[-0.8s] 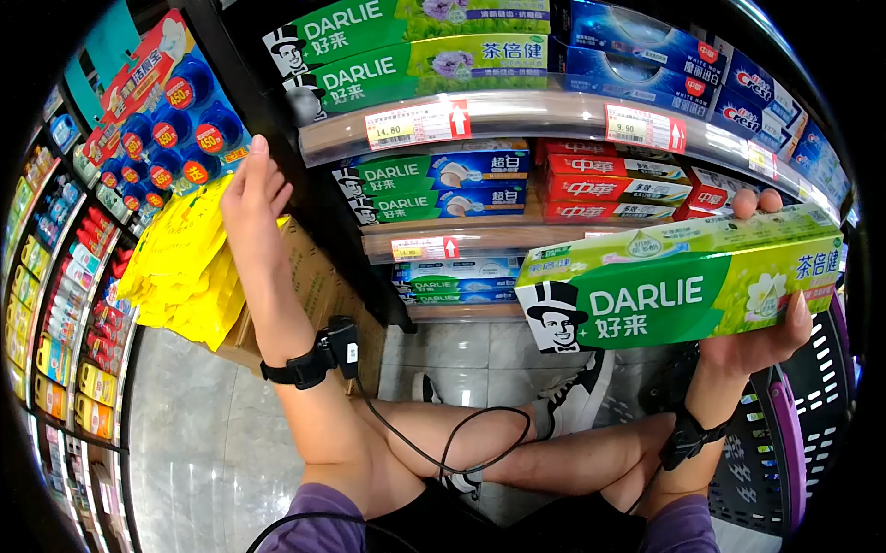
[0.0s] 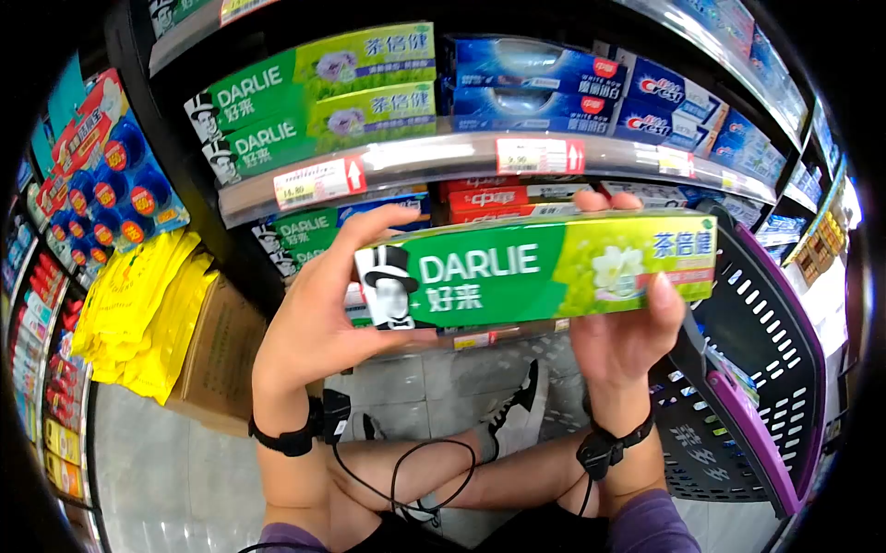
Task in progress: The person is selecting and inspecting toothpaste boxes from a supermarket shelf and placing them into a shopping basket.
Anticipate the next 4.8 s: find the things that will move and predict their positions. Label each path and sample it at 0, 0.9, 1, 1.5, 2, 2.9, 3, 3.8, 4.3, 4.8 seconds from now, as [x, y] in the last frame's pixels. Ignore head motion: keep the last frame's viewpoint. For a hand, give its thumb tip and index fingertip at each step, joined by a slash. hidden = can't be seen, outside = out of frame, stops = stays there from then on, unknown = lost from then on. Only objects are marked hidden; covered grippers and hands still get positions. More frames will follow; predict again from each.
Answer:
green Darlie toothpaste box with white flower: [537, 271] [482, 275] [482, 274] [462, 283] [489, 271] [497, 275] [493, 275] [503, 276] stops
left hand: [429, 355]/[413, 204] [355, 358]/[344, 212] [360, 368]/[347, 213] [344, 365]/[329, 213] [380, 354]/[367, 207] [399, 335]/[383, 208] [398, 336]/[382, 207] [404, 339]/[385, 209] stops
right hand: [676, 276]/[626, 183] [603, 341]/[603, 210] [583, 341]/[604, 211] [560, 345]/[590, 217] [568, 339]/[601, 219] [570, 342]/[616, 215] [570, 343]/[615, 212] [589, 350]/[619, 204] [589, 340]/[619, 201] [590, 337]/[621, 202]

